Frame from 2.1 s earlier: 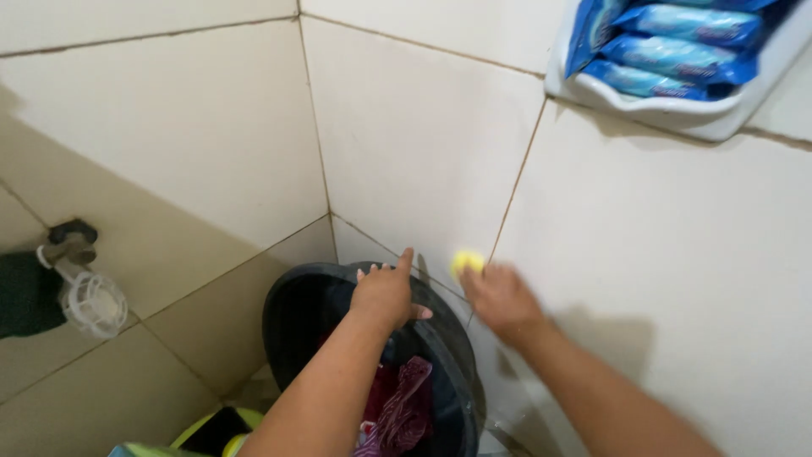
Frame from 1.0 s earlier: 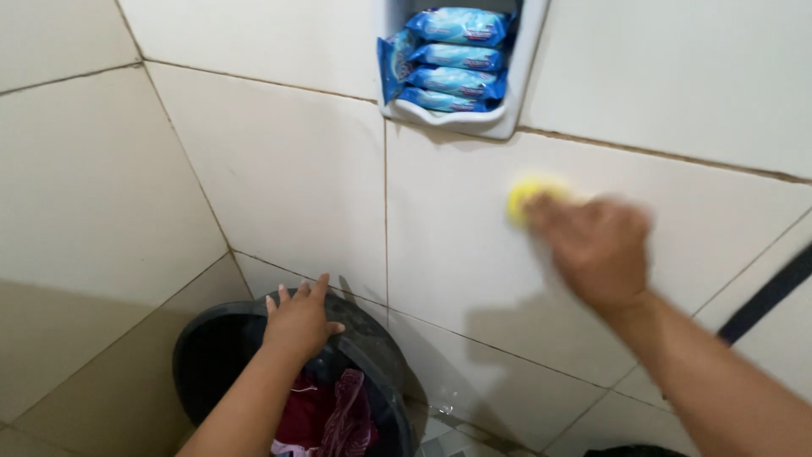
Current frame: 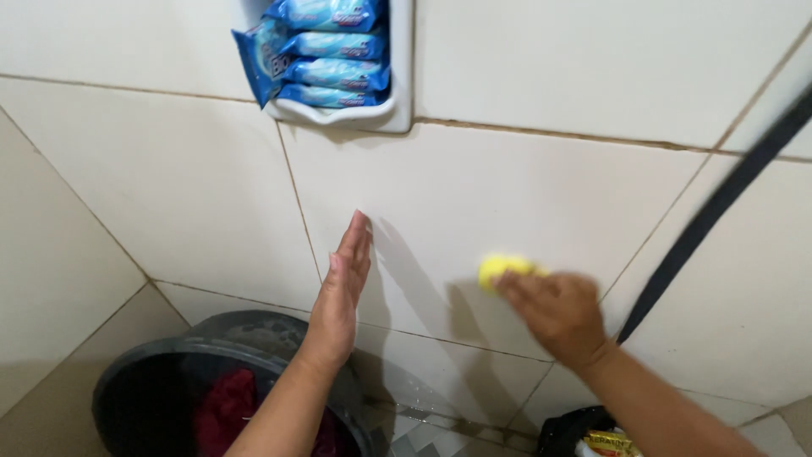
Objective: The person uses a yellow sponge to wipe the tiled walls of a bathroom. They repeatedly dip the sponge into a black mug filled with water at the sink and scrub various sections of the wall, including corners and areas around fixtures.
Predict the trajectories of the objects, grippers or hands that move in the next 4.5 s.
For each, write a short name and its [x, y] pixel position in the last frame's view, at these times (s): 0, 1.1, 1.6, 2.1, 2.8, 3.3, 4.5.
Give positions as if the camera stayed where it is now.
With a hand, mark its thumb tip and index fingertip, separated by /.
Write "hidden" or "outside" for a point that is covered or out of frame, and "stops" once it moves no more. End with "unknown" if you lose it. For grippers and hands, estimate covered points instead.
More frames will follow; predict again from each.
round yellow sponge: [506, 272] [272, 275] outside hidden hidden hidden hidden
left hand: [333, 251]/[358, 214] outside unknown
right hand: [513, 290]/[498, 277] [292, 293]/[287, 289] outside unknown

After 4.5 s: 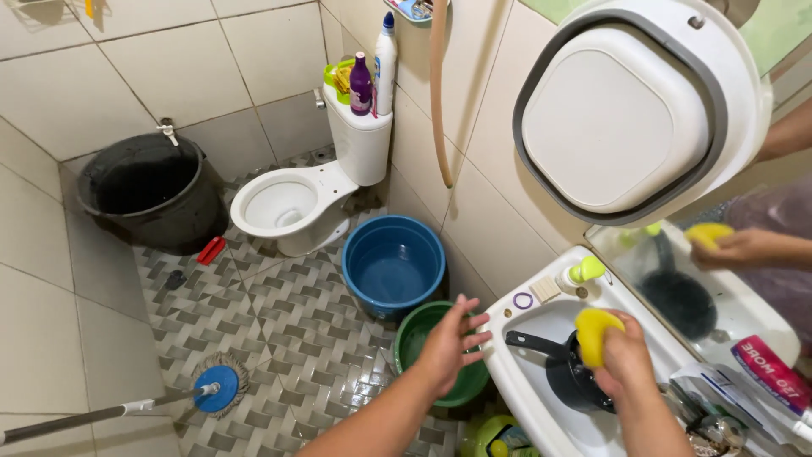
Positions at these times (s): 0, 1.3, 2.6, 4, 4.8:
round yellow sponge: [598, 336] [293, 203] [339, 136] [316, 149] [322, 104]
left hand: [459, 299]/[476, 302] [42, 205]/[107, 197] [233, 107]/[264, 121] [271, 104]/[282, 115] [275, 88]/[286, 95]
right hand: [604, 332]/[603, 308] [296, 198]/[298, 192] [346, 127]/[348, 132] [326, 133]/[338, 129] [325, 85]/[339, 77]

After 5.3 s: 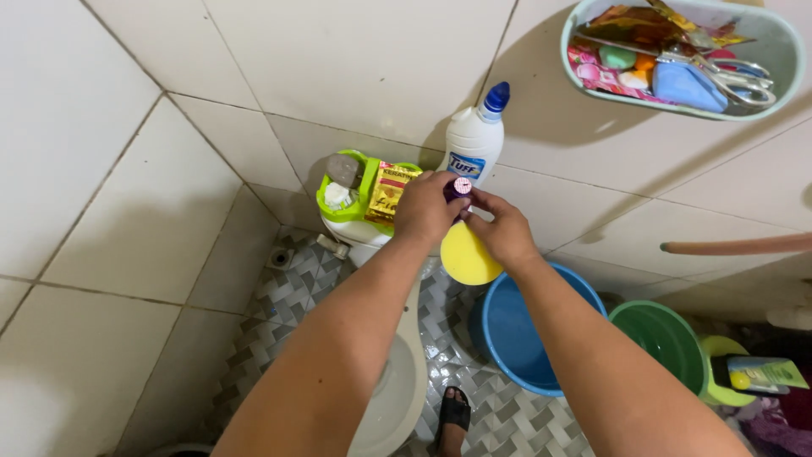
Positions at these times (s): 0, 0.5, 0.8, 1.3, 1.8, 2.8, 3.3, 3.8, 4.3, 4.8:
round yellow sponge: [471, 254] [524, 267] [517, 289] [507, 295] [509, 313] [543, 294] [547, 290] [521, 300] [498, 302] [481, 296]
purple bottle: [455, 198] [455, 238] [440, 276] [412, 266] [408, 270] hidden hidden hidden hidden [385, 243]
pink Surf detergent sachet: [488, 195] [488, 195] [488, 195] [488, 195] [488, 195] [488, 195] [472, 219] [448, 286] [430, 271] [429, 256]
left hand: [467, 202]/[456, 180] [462, 229]/[450, 203] [445, 269]/[433, 245] [415, 271]/[406, 259] [410, 277]/[403, 262] [467, 199]/[468, 177] [448, 211]/[451, 207] [427, 273]/[427, 269] [413, 264]/[417, 264] [414, 258]/[414, 260]
right hand: [465, 214]/[471, 191] [551, 246]/[527, 246] [532, 275]/[521, 273] [519, 284]/[515, 285] [523, 305]/[517, 302] [568, 285]/[555, 281] [571, 281]/[557, 276] [540, 289]/[529, 284] [513, 292]/[508, 289] [494, 290]/[492, 287]

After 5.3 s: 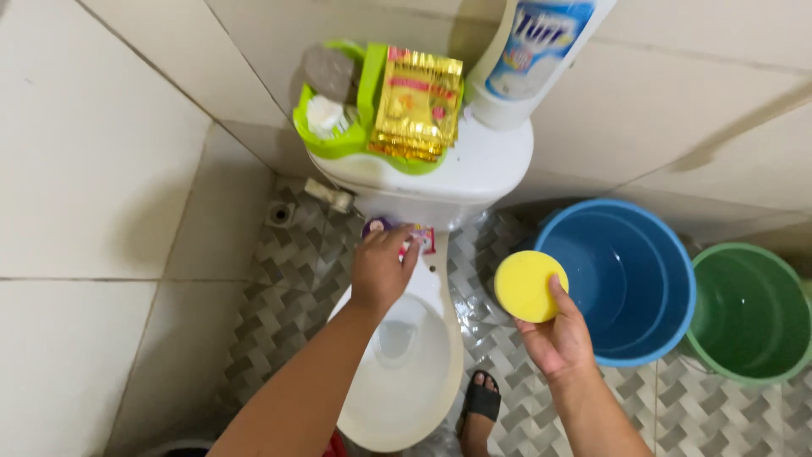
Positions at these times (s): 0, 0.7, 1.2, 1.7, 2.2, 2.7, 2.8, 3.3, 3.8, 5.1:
round yellow sponge: [530, 286] [604, 198] [621, 193] [615, 187] [593, 186] [590, 184] [589, 182] [587, 183] [592, 179] [543, 262]
white Tuff cleaner bottle with blue cap: [539, 42] [492, 66] [499, 62] [492, 58] [494, 68] [494, 78] [493, 77] [493, 84] [491, 103] [410, 263]
left hand: [413, 241]/[411, 230] outside outside outside outside [522, 19]/outside [519, 24]/outside [524, 26]/outside [524, 41]/[509, 0] [424, 260]/[409, 249]
right hand: [556, 278]/[539, 270] [657, 184]/[612, 170] [675, 180]/[627, 170] [664, 172]/[619, 165] [638, 168]/[596, 163] [634, 166]/[595, 160] [631, 165]/[590, 160] [630, 165]/[591, 160] [633, 166]/[597, 158] [571, 252]/[546, 244]

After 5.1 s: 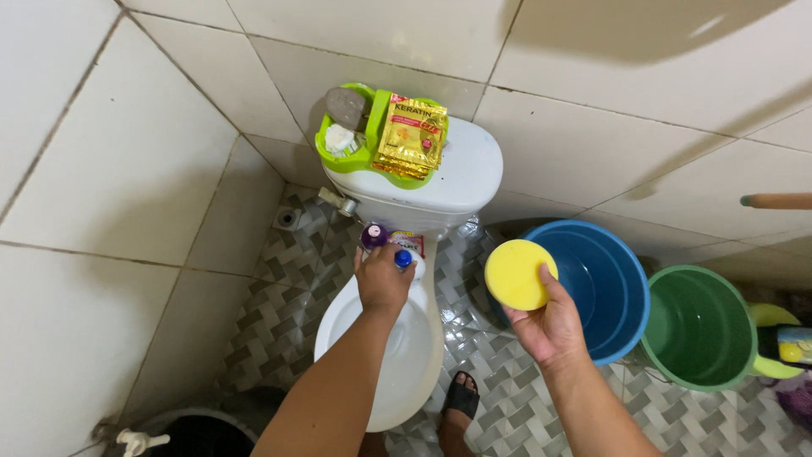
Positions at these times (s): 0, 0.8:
white Tuff cleaner bottle with blue cap: [403, 267] [411, 247]
left hand: [414, 262]/[401, 250] [417, 259]/[404, 229]

